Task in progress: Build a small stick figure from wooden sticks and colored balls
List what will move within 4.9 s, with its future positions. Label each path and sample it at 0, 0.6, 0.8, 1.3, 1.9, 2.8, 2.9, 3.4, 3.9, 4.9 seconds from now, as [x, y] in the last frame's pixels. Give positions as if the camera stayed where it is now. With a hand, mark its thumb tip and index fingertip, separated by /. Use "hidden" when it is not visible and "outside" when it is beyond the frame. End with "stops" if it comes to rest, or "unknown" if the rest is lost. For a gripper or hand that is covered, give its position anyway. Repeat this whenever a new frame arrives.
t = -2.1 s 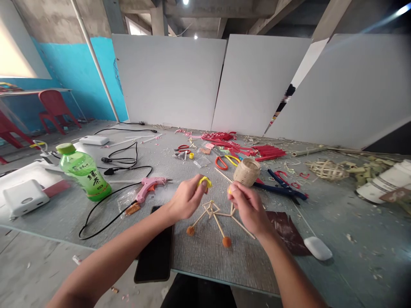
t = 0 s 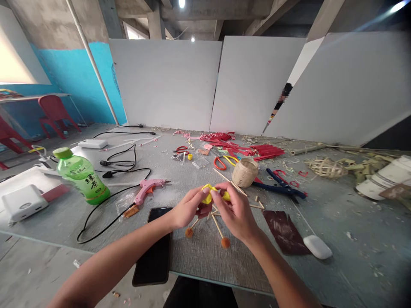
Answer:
yellow clay lump: [208, 194] [218, 185] [216, 194] [216, 192] [217, 196] [212, 195] [211, 196] [209, 198] [214, 194] [213, 187]
small yellow clay ball: [226, 196] [238, 191] [233, 193] [230, 197] [227, 202] [227, 196] [225, 197] [228, 197] [231, 196] hidden
left hand: [212, 187]/[208, 203] [214, 188]/[211, 199] [213, 190]/[209, 202] [214, 188]/[207, 198] [216, 195]/[213, 201] [212, 195]/[211, 201] [211, 195]/[209, 202] [207, 198]/[206, 201] [213, 194]/[213, 201] [211, 190]/[212, 194]
right hand: [214, 194]/[214, 193] [227, 183]/[227, 190] [221, 186]/[220, 192] [221, 187]/[221, 197] [220, 187]/[223, 200] [215, 194]/[212, 189] [215, 195]/[211, 189] [216, 195]/[217, 207] [220, 188]/[216, 193] [215, 194]/[220, 198]

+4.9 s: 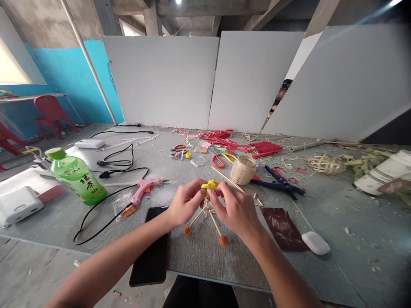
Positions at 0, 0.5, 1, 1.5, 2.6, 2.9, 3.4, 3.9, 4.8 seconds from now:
yellow clay lump: [210, 186] [210, 192] [207, 195] [212, 199] [210, 185] [210, 188] [209, 199] [209, 195] [207, 189]
left hand: [208, 188]/[209, 192] [207, 195]/[210, 200] [203, 193]/[204, 200] [214, 193]/[207, 199] [207, 181]/[206, 194] [208, 185]/[207, 195] [208, 193]/[209, 199] [204, 184]/[205, 196] [214, 191]/[205, 196]
right hand: [212, 192]/[217, 196] [211, 194]/[213, 200] [215, 193]/[217, 202] [214, 193]/[217, 204] [218, 185]/[215, 181] [214, 190]/[216, 197] [212, 192]/[215, 206] [216, 191]/[219, 206] [214, 191]/[223, 198]

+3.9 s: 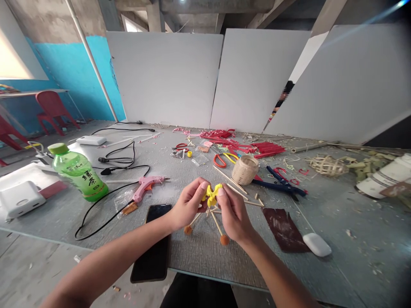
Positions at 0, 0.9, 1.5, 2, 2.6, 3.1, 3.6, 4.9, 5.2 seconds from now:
yellow clay lump: [212, 194] [209, 188] [207, 191] [207, 191] [210, 189] [209, 189] [201, 195] [206, 191] [205, 188]
small yellow clay ball: hidden [229, 194] [230, 200] hidden hidden hidden hidden [238, 188] [239, 182]
left hand: [207, 183]/[207, 195] [217, 190]/[208, 194] [215, 195]/[213, 196] [216, 194]/[213, 196] [216, 193]/[212, 195] [220, 196]/[213, 198] [213, 206]/[204, 208] [217, 197]/[207, 199] [215, 192]/[206, 196]
right hand: [219, 190]/[222, 205] [216, 190]/[225, 197] [219, 189]/[225, 203] [214, 190]/[221, 202] [222, 186]/[233, 205] [225, 182]/[230, 202] [214, 195]/[219, 206] [242, 183]/[237, 179] [240, 172]/[235, 179]

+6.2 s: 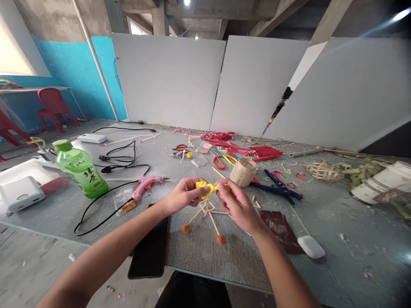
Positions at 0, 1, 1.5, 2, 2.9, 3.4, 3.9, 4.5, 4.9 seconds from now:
small yellow clay ball: [227, 188] [231, 188] [231, 191] [234, 192] [221, 197] [217, 198] hidden hidden hidden
left hand: [214, 189]/[206, 194] [214, 181]/[208, 190] [212, 181]/[202, 192] [209, 179]/[205, 197] [209, 185]/[205, 195] [209, 191]/[206, 200] [209, 187]/[206, 195] stops
right hand: [219, 185]/[216, 192] [215, 184]/[219, 189] [212, 192]/[213, 193] [215, 192]/[215, 193] [211, 191]/[216, 200] [211, 194]/[213, 200] [215, 193]/[213, 201] [213, 187]/[215, 200] [219, 184]/[217, 199]

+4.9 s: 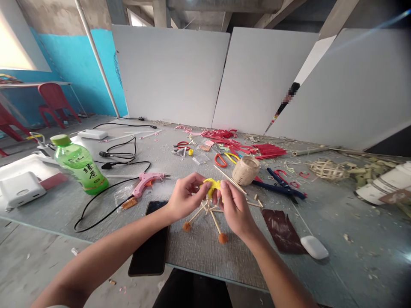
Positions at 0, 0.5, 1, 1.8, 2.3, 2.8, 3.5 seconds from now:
yellow clay lump: [212, 187] [203, 171] [207, 184] hidden hidden hidden [162, 153]
small yellow clay ball: hidden [236, 191] [232, 190] [227, 197] [223, 192] [219, 186] [236, 191]
left hand: [213, 184]/[208, 188] [201, 172]/[201, 172] [217, 183]/[213, 185] [170, 134]/[169, 136] [167, 143]/[163, 142] unknown
right hand: [222, 183]/[219, 198] [233, 175]/[227, 172] [232, 174]/[233, 162] [229, 176]/[212, 191] [223, 178]/[210, 194] [212, 184]/[207, 179] [231, 180]/[226, 175]

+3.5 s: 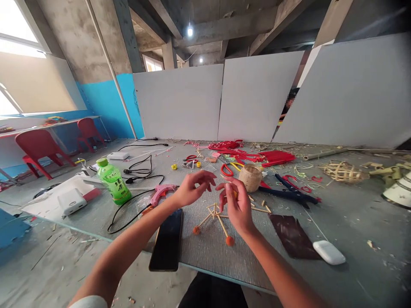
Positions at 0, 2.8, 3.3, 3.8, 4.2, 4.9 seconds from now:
small yellow clay ball: [234, 194] hidden hidden [347, 210] [266, 200] [221, 195]

